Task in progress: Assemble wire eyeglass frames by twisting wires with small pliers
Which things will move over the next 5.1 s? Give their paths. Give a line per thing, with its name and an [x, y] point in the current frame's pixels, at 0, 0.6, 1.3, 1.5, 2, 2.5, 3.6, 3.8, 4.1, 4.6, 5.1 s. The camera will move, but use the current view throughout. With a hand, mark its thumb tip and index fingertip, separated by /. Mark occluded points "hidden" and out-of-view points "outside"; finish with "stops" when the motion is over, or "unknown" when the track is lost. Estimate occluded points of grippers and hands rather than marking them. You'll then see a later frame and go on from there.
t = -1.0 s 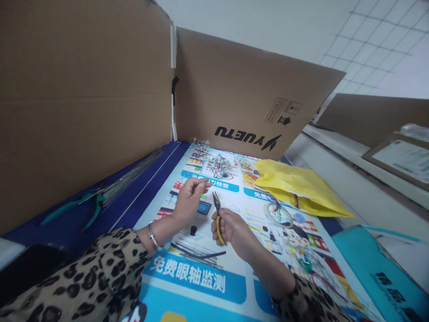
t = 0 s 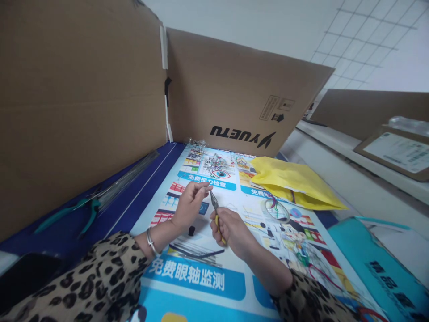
right hand: [218, 207]/[213, 216] [216, 210]/[211, 219] [215, 210]/[211, 219] [215, 210]/[210, 220] [212, 212]/[209, 221] [214, 216]/[212, 225] [215, 213]/[212, 222] [215, 213]/[212, 221] [214, 212]/[213, 222] [217, 216]/[217, 229] [221, 211]/[218, 222]

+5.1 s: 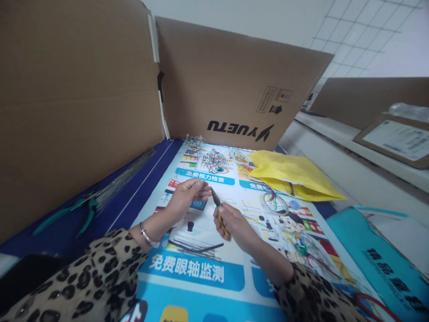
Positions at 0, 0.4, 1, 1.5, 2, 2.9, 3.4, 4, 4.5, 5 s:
yellow-handled small pliers: [219, 209] [215, 212] [215, 212] [215, 213] [215, 210] [220, 200] [217, 204] [218, 204] [230, 197] [231, 195]
thin wire eyeglass frame: [207, 185] [207, 187] [207, 187] [207, 188] [206, 189] [203, 198] [206, 209] [189, 200] [206, 201] [213, 204]
left hand: [203, 181]/[208, 185] [206, 184]/[211, 186] [207, 185]/[213, 187] [207, 186]/[212, 187] [207, 188]/[207, 195] [202, 199]/[194, 206] [202, 214]/[197, 217] [177, 210]/[178, 212] [201, 201]/[201, 201] [209, 208]/[206, 206]
right hand: [219, 206]/[216, 217] [214, 210]/[212, 220] [216, 209]/[212, 219] [215, 209]/[213, 220] [215, 212]/[214, 222] [217, 204]/[218, 206] [210, 211]/[211, 212] [211, 210]/[212, 212] [223, 199]/[222, 201] [224, 199]/[223, 201]

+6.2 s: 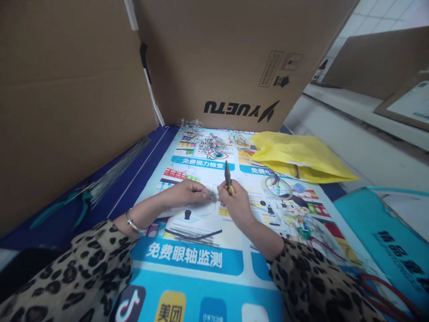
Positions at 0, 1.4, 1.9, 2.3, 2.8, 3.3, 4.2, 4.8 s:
yellow-handled small pliers: [229, 182] [230, 181] [222, 189] [221, 189] [220, 190] [219, 193] [223, 195] [221, 198]
thin wire eyeglass frame: [212, 194] [213, 191] [203, 181] [203, 183] [202, 185] [201, 187] [204, 190] [204, 196]
left hand: [209, 197]/[206, 203] [210, 193]/[206, 198] [199, 180]/[201, 185] [200, 183]/[202, 188] [202, 186]/[202, 191] [202, 188]/[203, 194] [203, 191]/[200, 197] [205, 198]/[203, 204]
right hand: [219, 187]/[221, 189] [223, 184]/[222, 184] [219, 193]/[223, 188] [218, 195]/[224, 190] [220, 195]/[225, 192] [219, 198]/[225, 195] [222, 199]/[228, 197] [223, 201]/[228, 199]

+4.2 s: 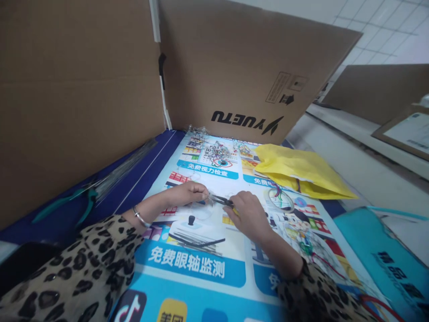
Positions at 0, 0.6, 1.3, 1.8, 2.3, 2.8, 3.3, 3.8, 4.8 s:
left hand: [209, 198]/[206, 203] [212, 205]/[208, 211] [212, 201]/[207, 206] [211, 199]/[209, 204] [212, 197]/[208, 202] [210, 196]/[209, 200] [209, 194]/[208, 199] [210, 193]/[210, 197] [209, 188]/[209, 191]

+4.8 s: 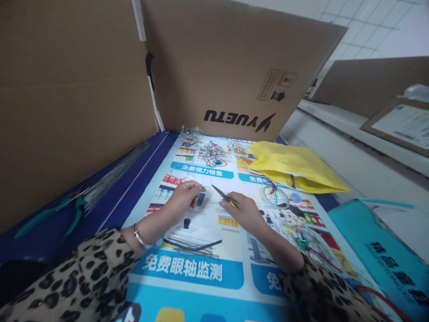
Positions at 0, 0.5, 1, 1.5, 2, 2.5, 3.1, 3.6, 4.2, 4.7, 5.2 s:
yellow-handled small pliers: [227, 199] [227, 199] [227, 199] [231, 195] [232, 196] [232, 196] [231, 193] [225, 195] stops
thin wire eyeglass frame: [206, 191] [207, 194] [208, 195] [215, 201] [217, 204] [215, 202] [219, 205] [219, 209] stops
left hand: [203, 190]/[203, 193] [204, 190]/[205, 192] [206, 193]/[207, 196] [214, 202]/[210, 206] [214, 206]/[210, 209] [212, 202]/[210, 205] [214, 206]/[213, 210] [221, 211]/[218, 216] [219, 201]/[215, 214] [214, 210]/[215, 212] [217, 205]/[214, 211]
right hand: [222, 201]/[225, 204] [218, 204]/[222, 203] [219, 204]/[222, 202] [225, 202]/[222, 198] [225, 203]/[225, 204] [222, 206]/[224, 205] [226, 206]/[226, 202] [224, 207]/[222, 205] [218, 201]/[218, 203] [219, 199]/[219, 200] [218, 198]/[217, 199]

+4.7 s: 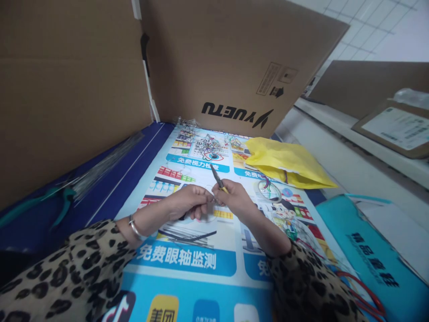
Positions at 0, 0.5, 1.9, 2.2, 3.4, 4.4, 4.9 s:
yellow-handled small pliers: [220, 183] [221, 185] [220, 191] stops
thin wire eyeglass frame: [212, 199] [212, 200] [203, 188] stops
left hand: [209, 202]/[210, 205] [213, 197]/[210, 204] [204, 185]/[202, 190] [203, 185]/[202, 190] [204, 187]/[202, 193] [206, 188]/[199, 196] [205, 188]/[201, 192]
right hand: [215, 191]/[215, 193] [214, 190]/[213, 191] [224, 196]/[223, 192] [224, 196]/[224, 193] [221, 199]/[222, 197] [220, 200]/[222, 198] [221, 197]/[223, 196]

